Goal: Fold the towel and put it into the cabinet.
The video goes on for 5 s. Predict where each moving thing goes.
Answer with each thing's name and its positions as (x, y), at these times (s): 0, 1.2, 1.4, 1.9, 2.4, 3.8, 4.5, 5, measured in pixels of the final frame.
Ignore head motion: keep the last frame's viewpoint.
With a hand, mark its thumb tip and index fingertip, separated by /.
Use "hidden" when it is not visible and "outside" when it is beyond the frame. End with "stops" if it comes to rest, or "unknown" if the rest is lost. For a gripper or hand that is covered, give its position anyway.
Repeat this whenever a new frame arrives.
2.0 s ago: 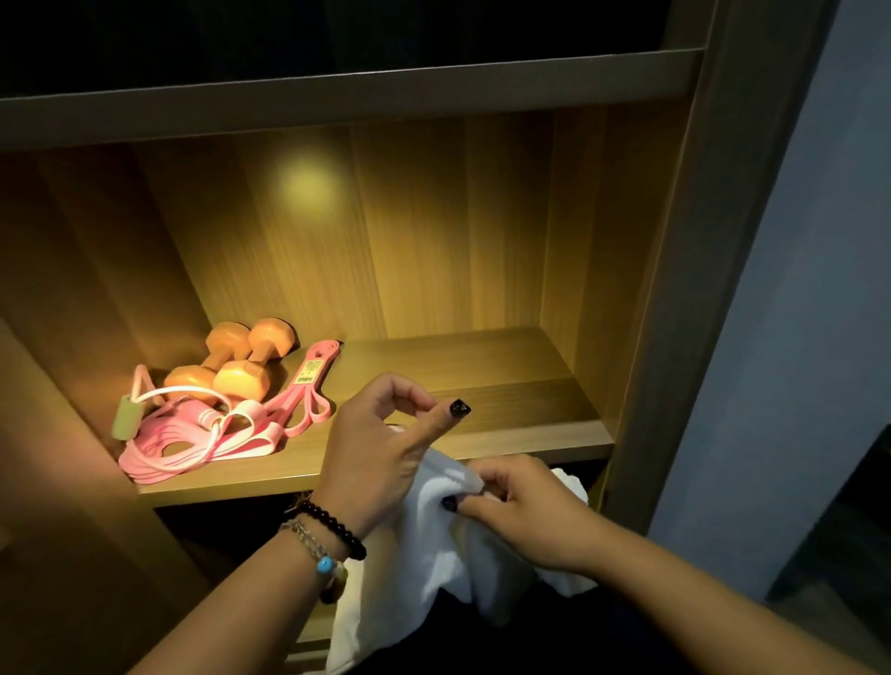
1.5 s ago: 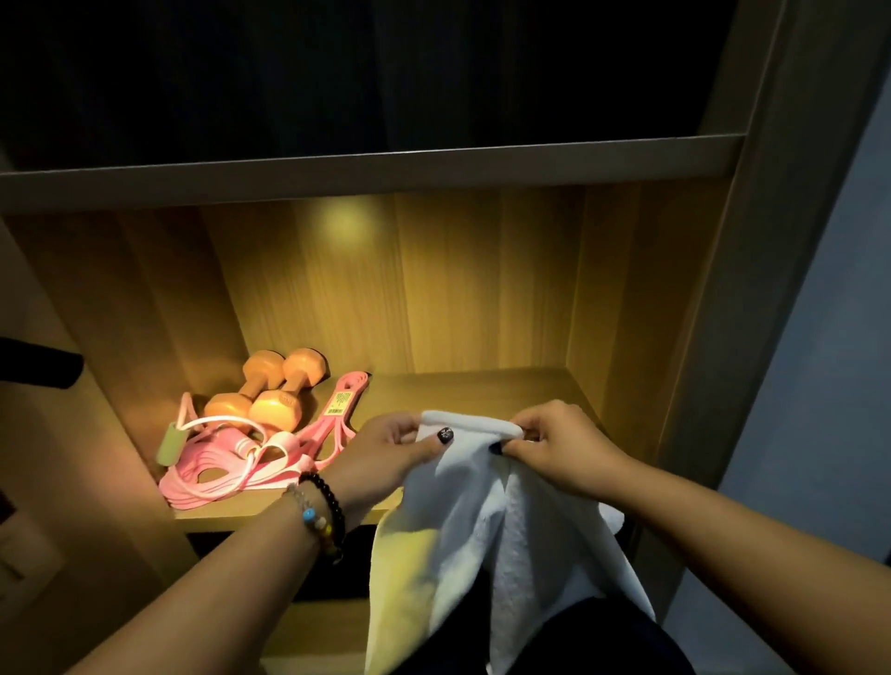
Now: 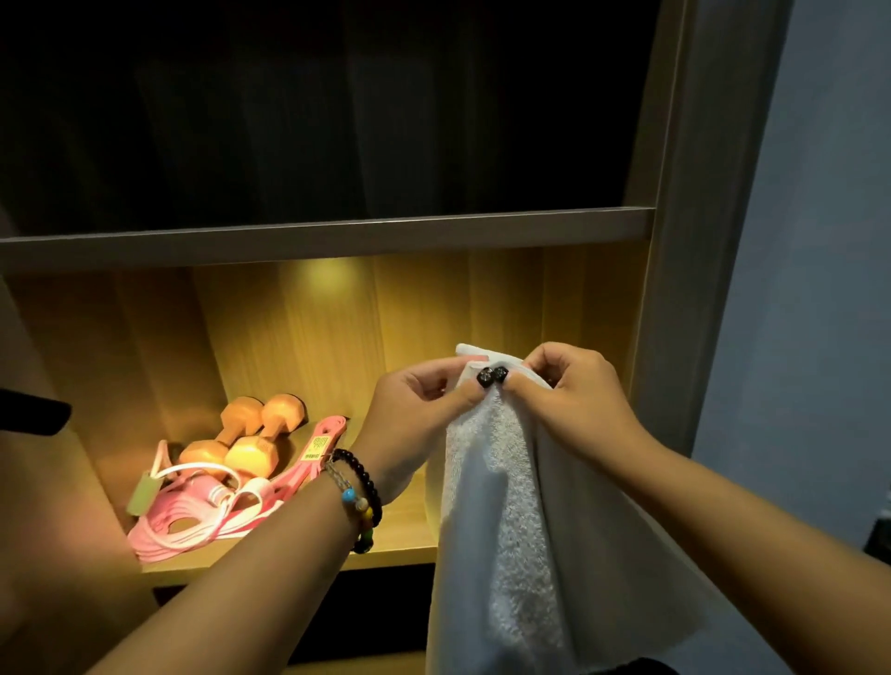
white towel: (536, 536) (471, 531) (449, 553) (422, 583) (445, 571) (444, 515) (480, 666) outside
left hand: (483, 384)/(488, 367) (293, 392)/(300, 423) (294, 394)/(299, 426) (315, 374)/(320, 396) (296, 397)/(295, 397) (248, 366)/(246, 359) outside unknown
right hand: (501, 375)/(515, 389) (485, 385)/(514, 365) (511, 424)/(522, 413) (477, 558)/(535, 544) (549, 437)/(559, 420) (554, 350)/(576, 313) outside unknown

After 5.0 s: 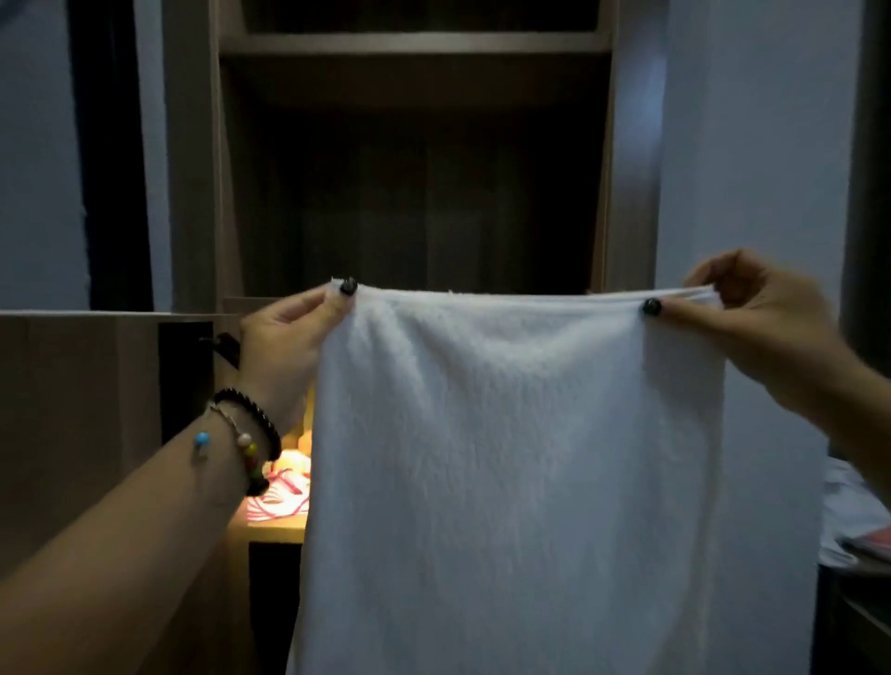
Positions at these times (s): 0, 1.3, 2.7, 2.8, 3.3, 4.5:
white towel: (512, 487) (482, 619) (481, 606) (481, 608) (478, 588) (471, 588)
left hand: (348, 289)/(354, 284) (491, 565)/(489, 564) (519, 547)/(525, 554) (518, 547)/(523, 551) (499, 541)/(510, 536) (491, 554)/(495, 555)
right hand: (648, 303)/(682, 296) (541, 571)/(545, 563) (533, 580)/(531, 568) (535, 579)/(534, 566) (531, 551)/(527, 557) (533, 539)/(533, 537)

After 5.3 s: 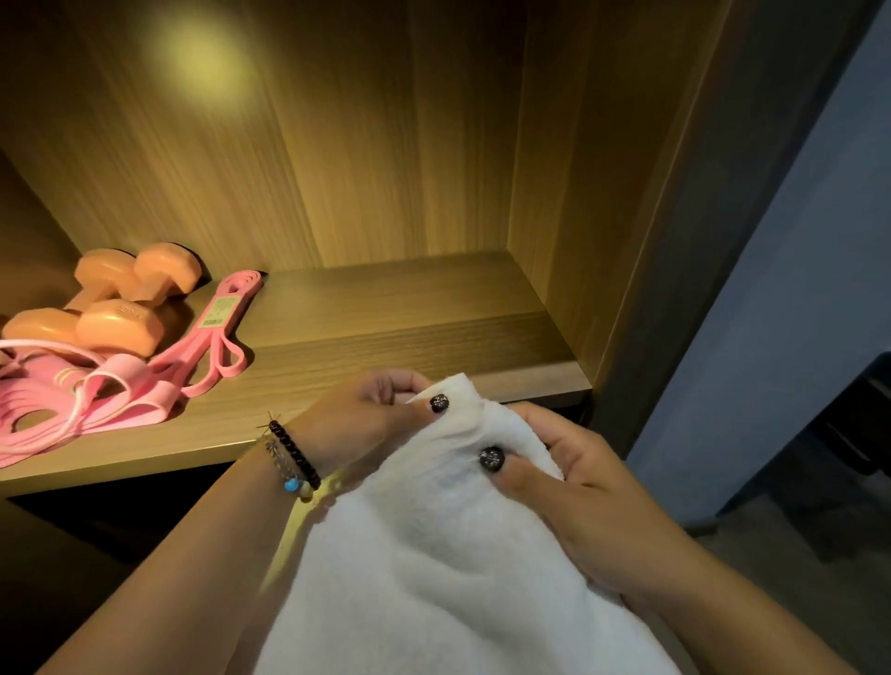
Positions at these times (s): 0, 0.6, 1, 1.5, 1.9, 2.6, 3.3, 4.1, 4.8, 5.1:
white towel: (439, 557) (426, 589) (401, 648) (388, 635) (483, 550) (522, 440) (573, 414) (624, 407) outside outside
left hand: (453, 405)/(447, 414) (426, 390)/(420, 372) (380, 385)/(384, 402) (364, 445)/(371, 404) (351, 544)/(364, 429) (379, 530)/(338, 381) (292, 413)/(297, 337) (429, 346)/(424, 315) (279, 489)/(244, 435) (349, 547)/(336, 543)
right hand: (481, 448)/(461, 424) (471, 436)/(458, 402) (459, 443)/(429, 418) (399, 420)/(363, 374) (445, 258)/(429, 257) (492, 8)/outside (743, 40)/(684, 23) outside (599, 344)/(613, 334) (555, 513)/(581, 480)

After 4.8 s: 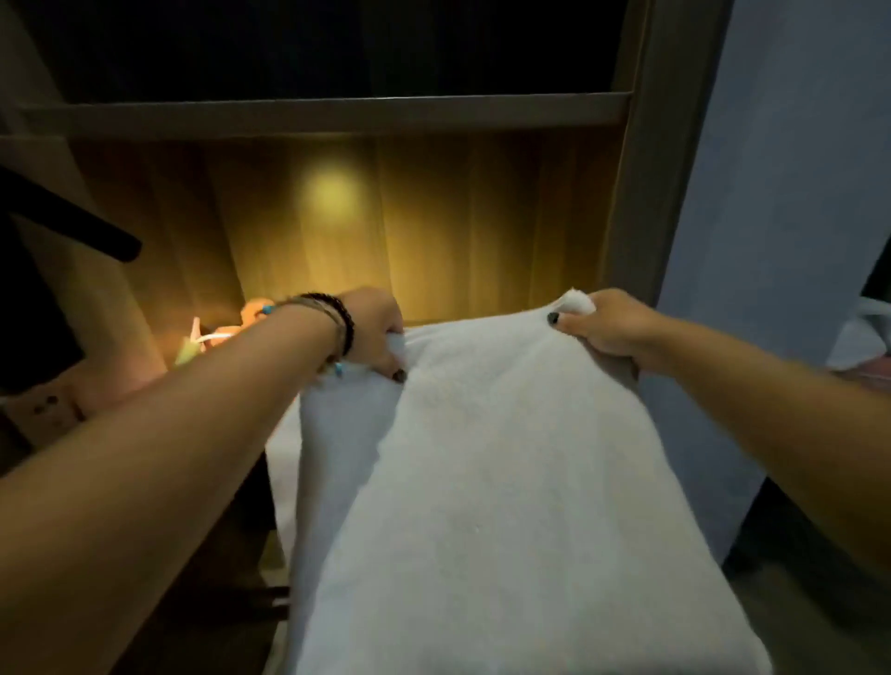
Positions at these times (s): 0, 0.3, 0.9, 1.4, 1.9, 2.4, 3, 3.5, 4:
white towel: (501, 501) (496, 571) (479, 543) (474, 562) (478, 561) (481, 564) (472, 560) (491, 592) (485, 544)
left hand: (406, 372)/(390, 353) (414, 463)/(403, 470) (371, 440)/(341, 432) (440, 495)/(421, 461) (440, 515)/(416, 472) (457, 571)/(470, 552) (398, 630)/(434, 564) (348, 615)/(393, 539) (370, 508)/(367, 510)
right hand: (548, 317)/(561, 322) (544, 456)/(564, 446) (536, 433)/(541, 431) (478, 491)/(461, 473) (500, 503)/(498, 468) (532, 607)/(494, 566) (551, 621)/(491, 560) (632, 609)/(551, 560) (590, 454)/(594, 445)

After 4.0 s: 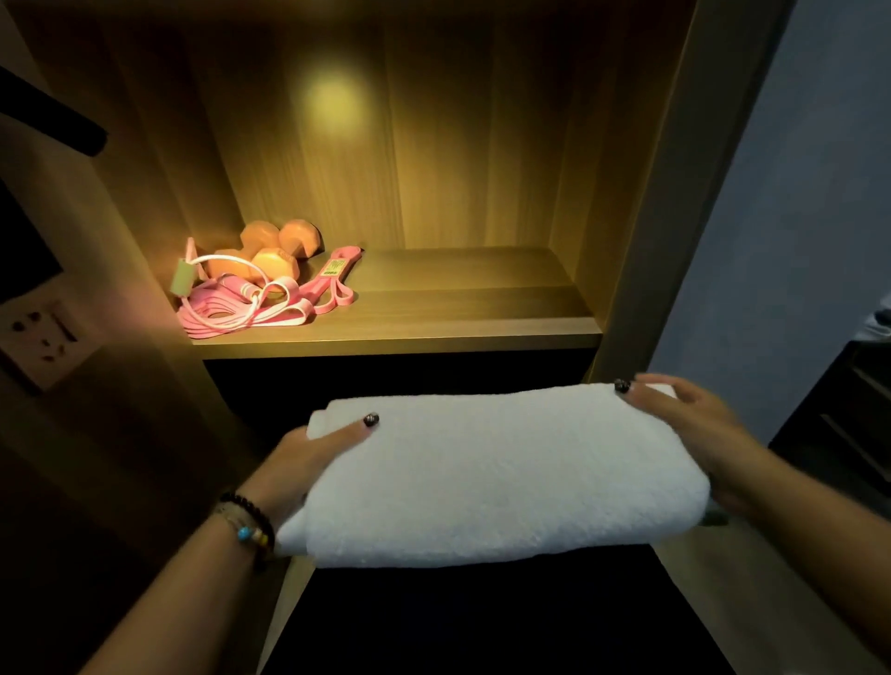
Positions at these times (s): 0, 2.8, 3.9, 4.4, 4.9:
white towel: (501, 476) (468, 439) (532, 310) (537, 292) (528, 271)
left hand: (380, 437)/(378, 439) (501, 374)/(476, 375) (502, 268)/(487, 295) (498, 278)/(493, 266) (479, 275)/(482, 279)
right hand: (621, 388)/(623, 379) (562, 371)/(568, 390) (490, 415)/(502, 330) (522, 366)/(527, 297) (516, 310)/(513, 260)

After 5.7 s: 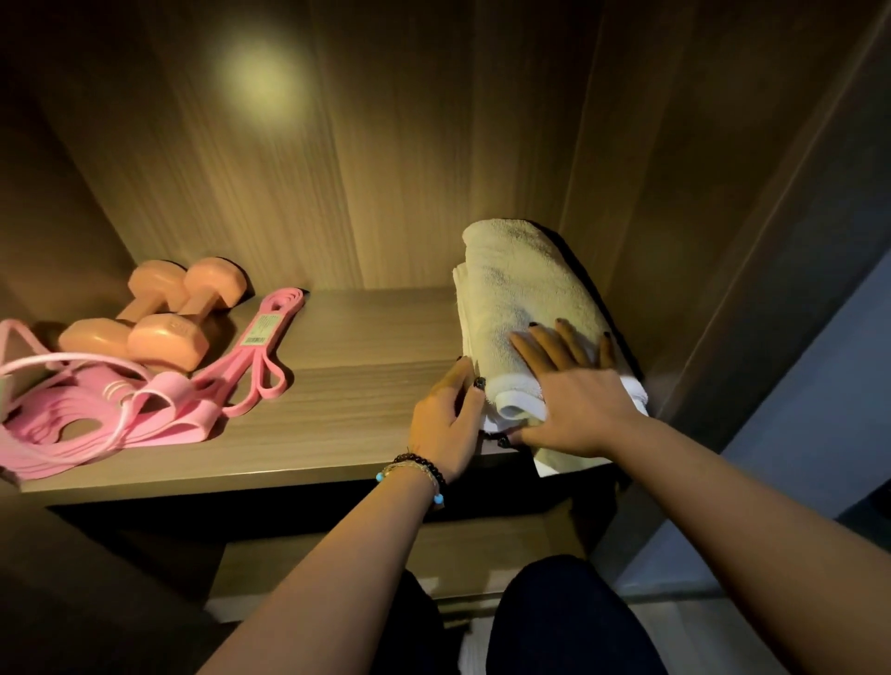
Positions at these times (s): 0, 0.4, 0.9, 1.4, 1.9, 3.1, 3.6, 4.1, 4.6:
left hand: (478, 384)/(473, 355) (456, 449)/(437, 386) (576, 521)/(551, 387) (806, 506)/(809, 396) outside outside outside outside outside
right hand: (501, 432)/(516, 325) (524, 454)/(550, 351) (677, 561)/(726, 417) (833, 558)/outside outside outside outside outside outside

